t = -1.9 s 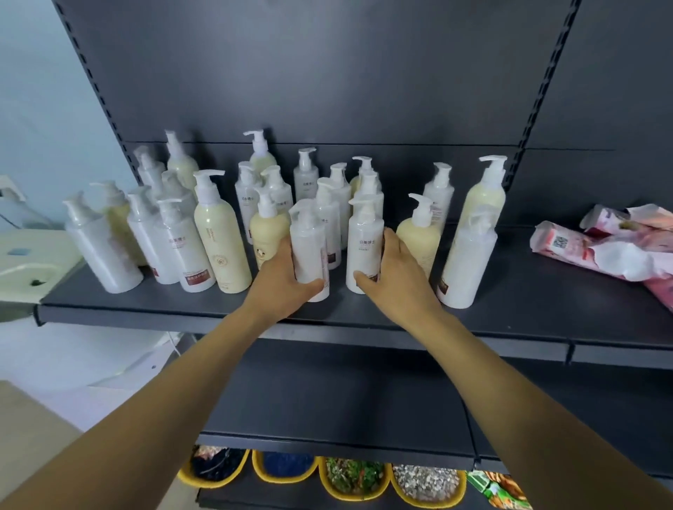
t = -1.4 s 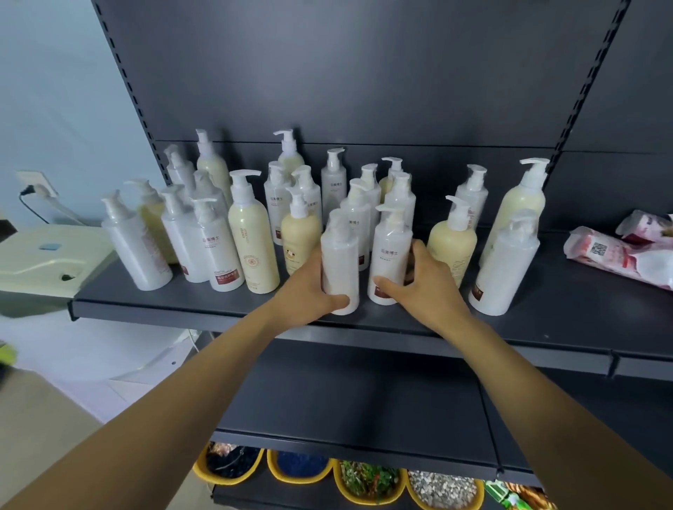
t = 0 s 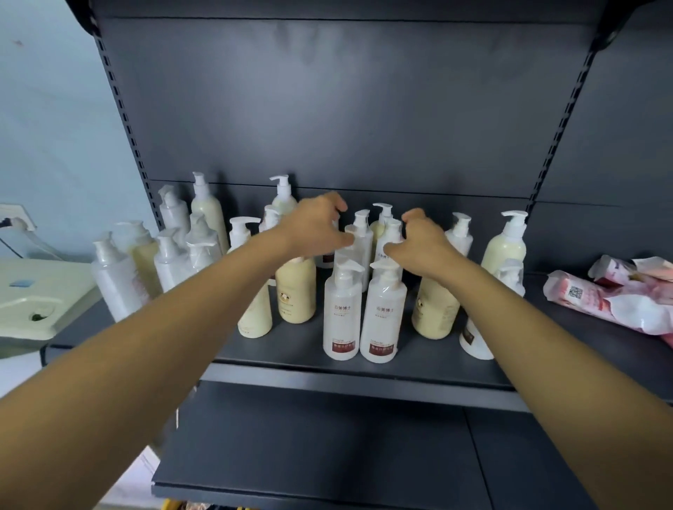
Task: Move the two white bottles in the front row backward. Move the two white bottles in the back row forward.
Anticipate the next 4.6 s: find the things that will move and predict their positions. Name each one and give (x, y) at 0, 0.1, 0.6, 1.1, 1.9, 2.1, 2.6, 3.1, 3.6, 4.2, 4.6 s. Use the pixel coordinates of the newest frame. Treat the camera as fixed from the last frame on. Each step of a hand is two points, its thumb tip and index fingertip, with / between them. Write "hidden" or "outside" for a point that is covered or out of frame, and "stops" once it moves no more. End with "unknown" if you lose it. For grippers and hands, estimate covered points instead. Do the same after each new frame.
white pump bottle with red label: (390, 245) (388, 245) (386, 246) (383, 258) (378, 269) stops
white pump bottle with red label: (361, 237) (361, 237) (361, 237) (361, 237) (361, 237) (361, 237) (361, 237) (358, 238) (375, 237) (378, 244) (378, 250)
white pump bottle with red label: (328, 214) (328, 214) (328, 214) (328, 214) (328, 214) (328, 214) (328, 214) (328, 233) (341, 232) (347, 247) (345, 250)
left hand: (349, 237)/(343, 211) (357, 248)/(350, 213) (354, 264)/(345, 243) (341, 269)/(330, 250) (330, 242)/(345, 229) (329, 221)/(339, 223) (336, 209)/(354, 198) (336, 221)/(327, 195) (347, 219)/(338, 199) (349, 245)/(353, 229) (336, 210)/(339, 202)
right hand: (386, 245)/(403, 226) (378, 240)/(402, 226) (368, 266)/(392, 241) (389, 280)/(383, 259) (383, 259)/(383, 258) (382, 231)/(382, 236) (362, 231)/(374, 227) (345, 250)/(367, 237) (376, 246)/(381, 236) (385, 260)/(381, 255) (370, 226)/(376, 230)

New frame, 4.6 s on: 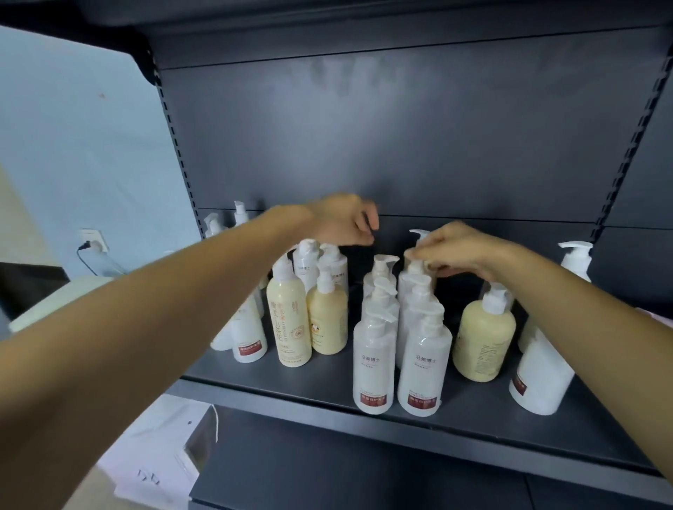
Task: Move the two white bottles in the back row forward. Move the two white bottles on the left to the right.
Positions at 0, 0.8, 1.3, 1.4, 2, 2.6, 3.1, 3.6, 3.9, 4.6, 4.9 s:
white pump bottle with red label: (306, 265) (300, 255) (319, 244) (335, 245) (384, 254) (385, 254) (385, 258) hidden hidden hidden hidden
white pump bottle with red label: (333, 268) (331, 261) (362, 260) (380, 250) (413, 257) (415, 260) (415, 260) hidden hidden hidden hidden
white pump bottle with red label: (246, 328) (246, 328) (246, 328) (246, 328) (246, 328) (246, 328) (246, 328) (246, 328) (246, 328) (218, 329) (297, 350)
left hand: (367, 240)/(371, 232) (302, 266)/(315, 244) (330, 246)/(334, 226) (346, 243)/(347, 224) (379, 262)/(382, 253) (379, 265)/(383, 258) (371, 220)/(376, 218) (224, 262)/(241, 258) (244, 297)/(248, 267) (223, 296)/(225, 287) (301, 312)/(298, 310)
right hand: (404, 256)/(411, 260) (328, 268)/(318, 247) (364, 246)/(356, 234) (383, 242)/(376, 230) (409, 266)/(410, 254) (411, 269)/(409, 262) (403, 245)/(417, 246) (315, 239)/(315, 238) (310, 265)/(305, 249) (314, 278)/(307, 270) (310, 265)/(303, 264)

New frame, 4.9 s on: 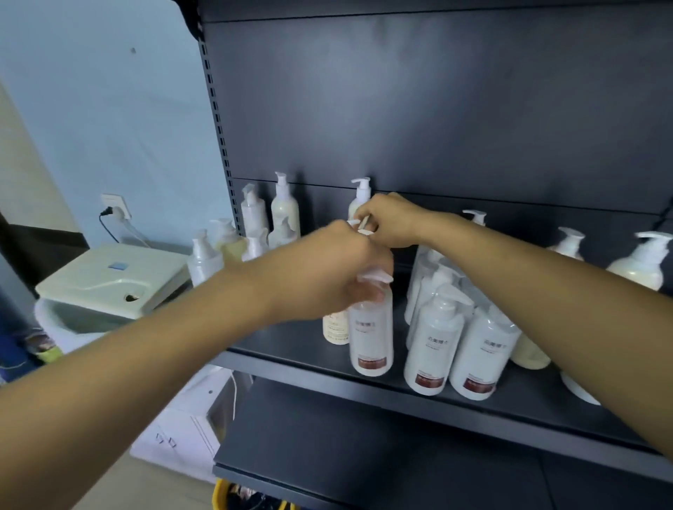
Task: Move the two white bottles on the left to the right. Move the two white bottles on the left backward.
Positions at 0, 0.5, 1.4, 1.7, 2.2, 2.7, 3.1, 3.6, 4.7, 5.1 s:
white pump bottle with red label: (370, 328) (394, 338) (390, 330) stops
white pump bottle with red label: (205, 263) (205, 263) (205, 263) (205, 263) (218, 287) (198, 276) (241, 113) (403, 193) (402, 270) (401, 274)
white pump bottle with red label: (256, 248) (256, 248) (256, 248) (256, 283) (263, 281) (252, 277) (314, 142) (419, 159) (402, 236) (402, 240)
left hand: (378, 289)/(373, 287) (409, 294)/(411, 288) (170, 250)/(164, 235) (214, 286)/(197, 268) (224, 315)/(224, 277) (206, 291)/(203, 262) (261, 135)/(244, 88) (423, 214)/(423, 155) (418, 290)/(395, 276) (425, 269)/(406, 272)
right hand: (365, 242)/(361, 241) (360, 236)/(355, 229) (233, 258)/(261, 231) (246, 279)/(281, 250) (242, 293)/(274, 265) (230, 282)/(254, 249) (285, 152)/(311, 114) (402, 195)/(395, 172) (412, 252)/(414, 243) (404, 261)/(406, 241)

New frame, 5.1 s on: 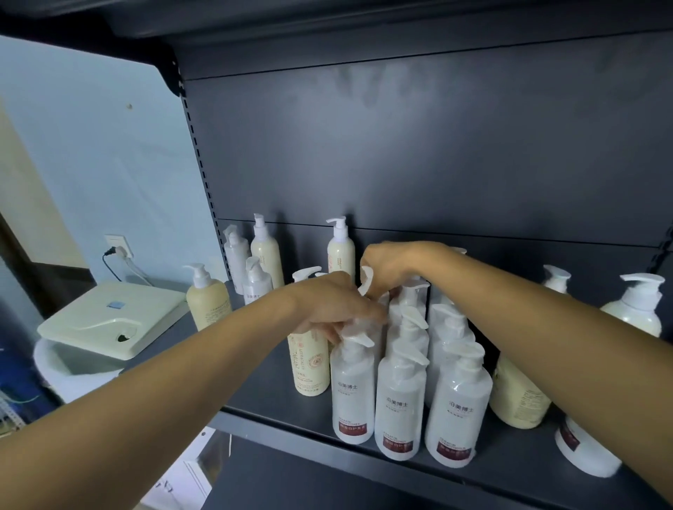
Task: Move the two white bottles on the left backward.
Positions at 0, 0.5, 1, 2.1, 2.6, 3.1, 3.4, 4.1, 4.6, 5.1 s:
white pump bottle with red label: (372, 282) (371, 297) stops
white pump bottle with red label: (237, 258) (237, 258) (237, 258) (217, 251) (219, 170) (326, 205) (357, 240) (380, 272) stops
white pump bottle with red label: (257, 283) (257, 283) (257, 283) (249, 300) (286, 215) (383, 221) (395, 242) (405, 266) stops
left hand: (386, 318)/(370, 320) (223, 207)/(235, 214) (192, 221)/(201, 221) (227, 246)/(216, 244) (219, 163)/(221, 134) (329, 202)/(337, 170) (357, 238)/(365, 216) (361, 289)/(380, 276) (362, 289)/(379, 272) (360, 291)/(375, 271)
right hand: (372, 306)/(373, 285) (308, 237)/(318, 237) (211, 229)/(232, 217) (239, 293)/(255, 271) (267, 206)/(295, 183) (365, 210)/(391, 180) (380, 235)/(399, 217) (399, 279)/(410, 270) (395, 276)/(399, 268) (392, 269)/(394, 263)

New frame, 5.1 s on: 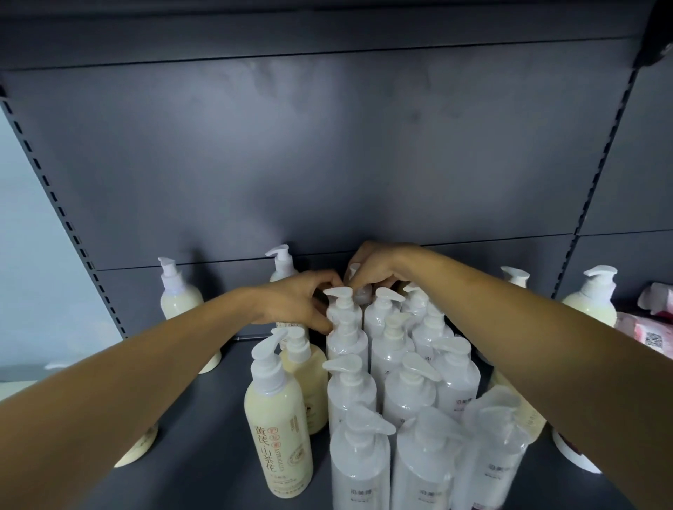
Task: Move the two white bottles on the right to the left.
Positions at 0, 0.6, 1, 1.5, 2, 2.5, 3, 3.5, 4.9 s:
white pump bottle with red label: (360, 286) (329, 285) (326, 294) stops
white pump bottle with red label: (514, 278) (514, 278) (514, 278) (514, 278) (514, 278) (516, 319) (519, 299) (427, 202) (366, 271)
white pump bottle with red label: (589, 438) (589, 438) (589, 438) (589, 438) (589, 438) (618, 416) (617, 359) (503, 218) (402, 248)
left hand: (327, 333)/(339, 304) (320, 325)/(323, 308) (314, 326)/(313, 310) (378, 223)/(383, 221) (539, 286)/(512, 252) (534, 318)/(527, 281) (512, 296)/(527, 268) (394, 200)/(429, 165) (368, 281)/(369, 240)
right hand: (353, 296)/(351, 288) (330, 299)/(331, 290) (328, 298)/(329, 295) (396, 230)/(402, 237) (556, 286)/(553, 285) (628, 413)/(616, 365) (620, 348)/(622, 318) (493, 195)/(502, 163) (407, 241)/(393, 220)

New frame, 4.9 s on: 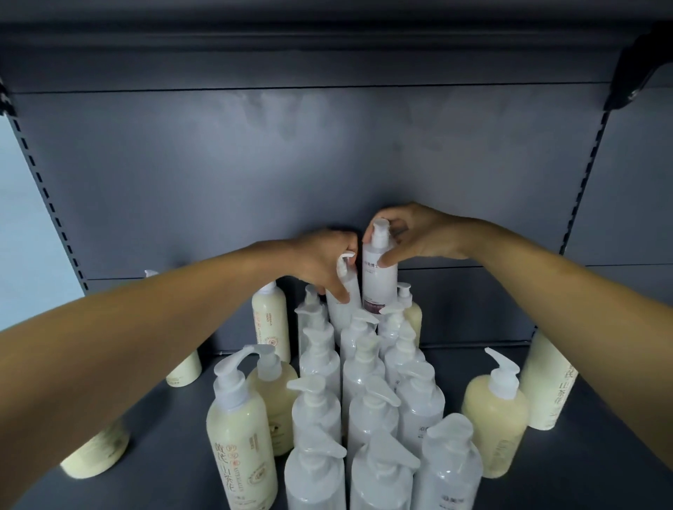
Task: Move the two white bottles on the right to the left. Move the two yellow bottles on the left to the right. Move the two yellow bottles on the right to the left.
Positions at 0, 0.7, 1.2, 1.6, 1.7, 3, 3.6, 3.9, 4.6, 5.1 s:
white pump bottle with red label: (344, 292) (353, 304) (357, 303) (356, 306) (356, 306) hidden hidden hidden hidden hidden
white pump bottle with red label: (380, 271) (381, 294) (385, 299) (388, 300) (388, 300) hidden hidden hidden hidden hidden
short yellow pump bottle: (96, 450) (96, 450) (96, 450) (96, 450) (96, 450) (96, 450) (49, 445) (52, 448) outside outside
short yellow pump bottle: (276, 400) (276, 400) (276, 400) (276, 400) (276, 400) (276, 400) (289, 402) (283, 379) (189, 328) (56, 479)
left hand: (346, 302)/(348, 262) (351, 321)/(356, 297) (352, 315)/(364, 300) (369, 279)/(374, 268) (371, 267)/(377, 259) (54, 384)/(68, 367) (83, 470)/(66, 393) (107, 471)/(92, 414) (72, 443)/(41, 394) (38, 508)/outside
right hand: (384, 265)/(372, 244) (390, 311)/(378, 293) (396, 318)/(379, 301) (392, 290)/(382, 271) (399, 280)/(390, 262) (259, 410)/(263, 336) (277, 372)/(265, 362) (274, 367)/(254, 367) (176, 335)/(193, 283) (6, 483)/(79, 404)

